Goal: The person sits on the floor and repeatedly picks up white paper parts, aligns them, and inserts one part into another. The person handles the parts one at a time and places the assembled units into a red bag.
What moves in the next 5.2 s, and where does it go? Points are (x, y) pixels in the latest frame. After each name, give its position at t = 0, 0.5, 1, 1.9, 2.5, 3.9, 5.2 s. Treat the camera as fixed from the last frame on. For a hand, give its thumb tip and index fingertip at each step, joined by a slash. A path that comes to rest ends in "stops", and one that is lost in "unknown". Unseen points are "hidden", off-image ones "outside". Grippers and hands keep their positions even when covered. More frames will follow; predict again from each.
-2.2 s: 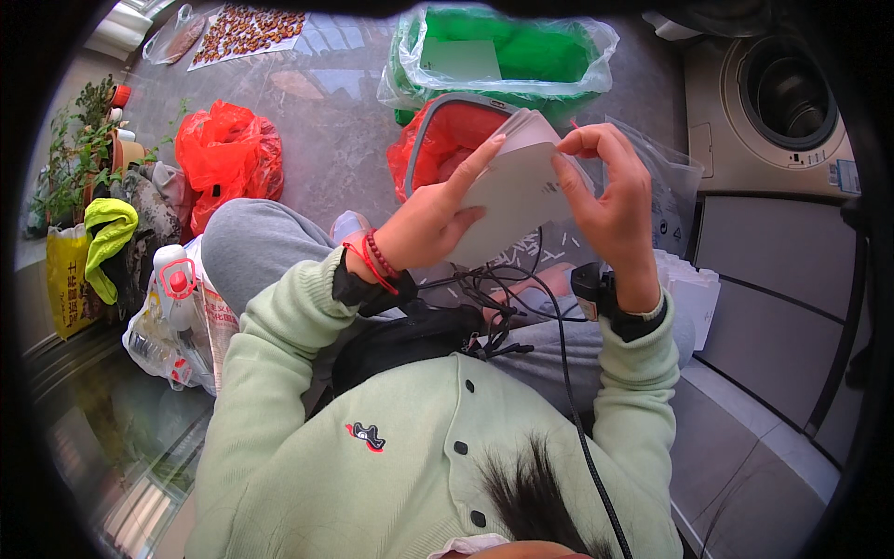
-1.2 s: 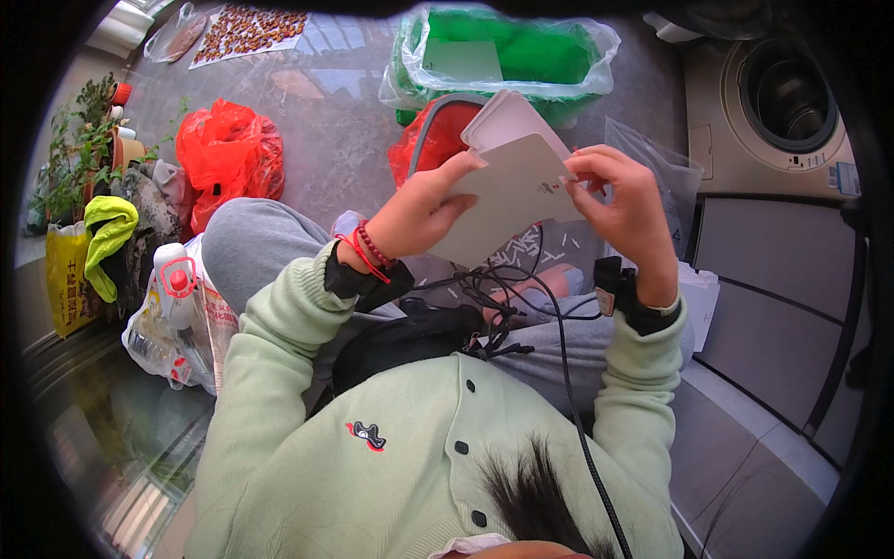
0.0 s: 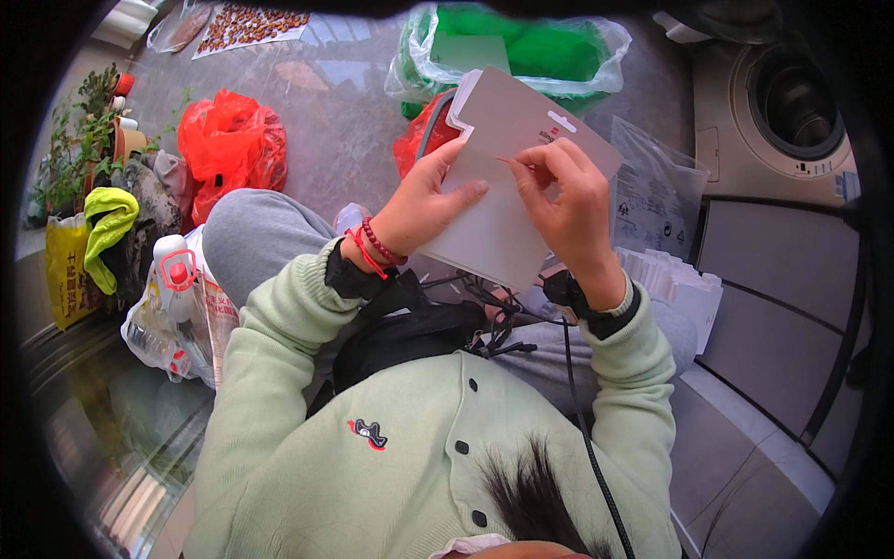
stack of white paper cards: (510, 179) (504, 179) (505, 181) (509, 173) (511, 171) (509, 161) (511, 162)
small thin red pick: (504, 159) (504, 164) (521, 157) (555, 159) (568, 165) (549, 181) (571, 153)
left hand: (488, 186)/(493, 149) (486, 190)/(491, 147) (485, 192)/(489, 143) (479, 185)/(483, 136) (479, 187)/(488, 141) (470, 164)/(472, 132) (476, 174)/(475, 129)
right hand: (518, 166)/(525, 163) (516, 171)/(524, 171) (529, 166)/(541, 168) (564, 170)/(575, 169) (574, 173)/(588, 177) (559, 186)/(560, 185) (579, 161)/(584, 162)

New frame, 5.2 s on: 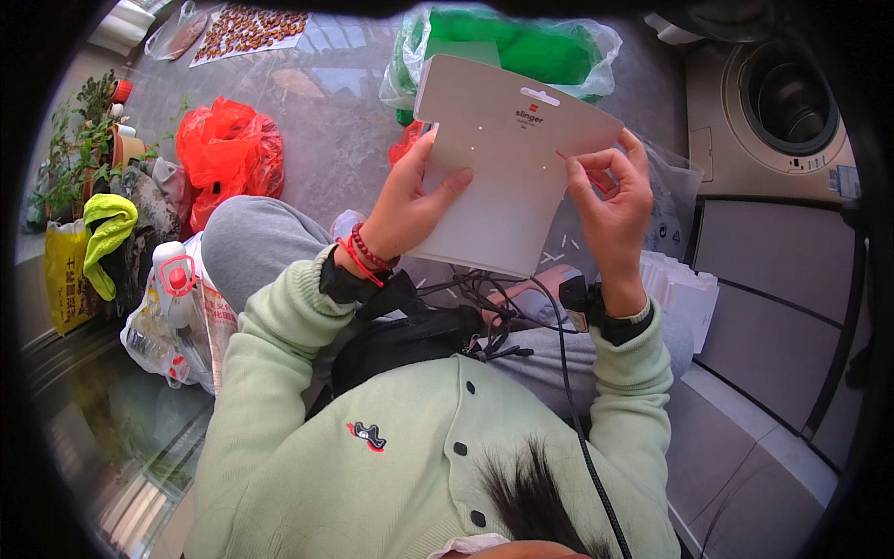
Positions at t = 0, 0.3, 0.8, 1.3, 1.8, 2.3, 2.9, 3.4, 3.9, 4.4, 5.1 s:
stack of white paper cards: (503, 165) (502, 164) (492, 118) (526, 159) (515, 138) (504, 152) (482, 135) (499, 154) (488, 145) (501, 163) (524, 82)
small thin red pick: (562, 155) (562, 153) (640, 137) (624, 140) (610, 142) (597, 145) (595, 152) hidden hidden hidden hidden
left hand: (469, 178)/(468, 133) (471, 183)/(471, 139) (451, 173)/(460, 156) (471, 203)/(486, 188) (457, 185)/(472, 169) (455, 163)/(455, 121) (443, 149)/(412, 81) (462, 170)/(442, 102) (461, 170)/(438, 101) (469, 185)/(440, 98) (472, 96)/(467, 66)
right hand: (570, 162)/(575, 163) (567, 163)/(573, 162) (636, 148)/(635, 146) (589, 164)/(586, 173) (612, 157)/(601, 161) (602, 152)/(596, 157) (603, 154)/(596, 160) (567, 172)/(559, 179) (508, 192)/(512, 193) (605, 144)/(599, 139) (594, 95)/(593, 79)

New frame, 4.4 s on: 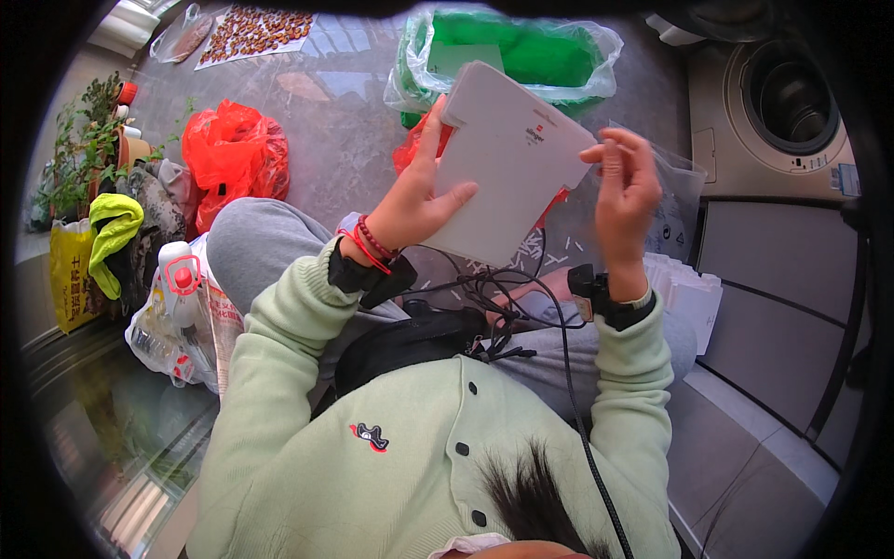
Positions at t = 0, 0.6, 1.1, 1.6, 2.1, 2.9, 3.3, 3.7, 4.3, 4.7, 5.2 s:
stack of white paper cards: (503, 165) (526, 84) (494, 33) (485, 60) (482, 58) (482, 58) (483, 59) (480, 58) (491, 44) (558, 34) (617, 84)
left hand: (472, 187)/(443, 101) (475, 99)/(469, 69) (472, 4)/(456, 4) (459, 20)/(455, 20) (466, 22)/(458, 27) (463, 23)/(453, 25) (460, 25)/(456, 32) (460, 27)/(459, 34) (452, 7)/(451, 10) (521, 47)/(512, 20) (570, 93)/(559, 51)
right hand: (606, 145)/(600, 141) (595, 97)/(593, 80) (534, 32)/(537, 25) (534, 23)/(522, 30) (518, 24)/(513, 30) (512, 44)/(509, 42) (515, 37)/(511, 40) (509, 41)/(508, 45) (525, 37)/(528, 35) (621, 20)/(614, 20) (692, 101)/(670, 94)

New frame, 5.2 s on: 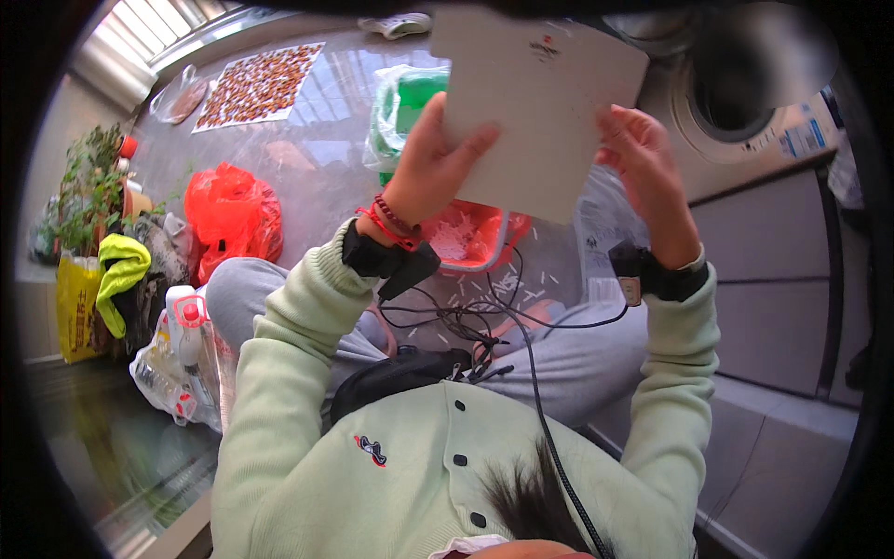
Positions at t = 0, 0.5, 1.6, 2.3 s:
stack of white paper cards: (531, 115) (697, 276) hidden hidden
left hand: (492, 130)/(483, 99) (512, 166)/(513, 153) (427, 128)/(425, 127) (431, 142)/(467, 132)
right hand: (595, 111)/(581, 112) (700, 301)/(694, 310) (713, 244)/(708, 252) (621, 222)/(624, 218)

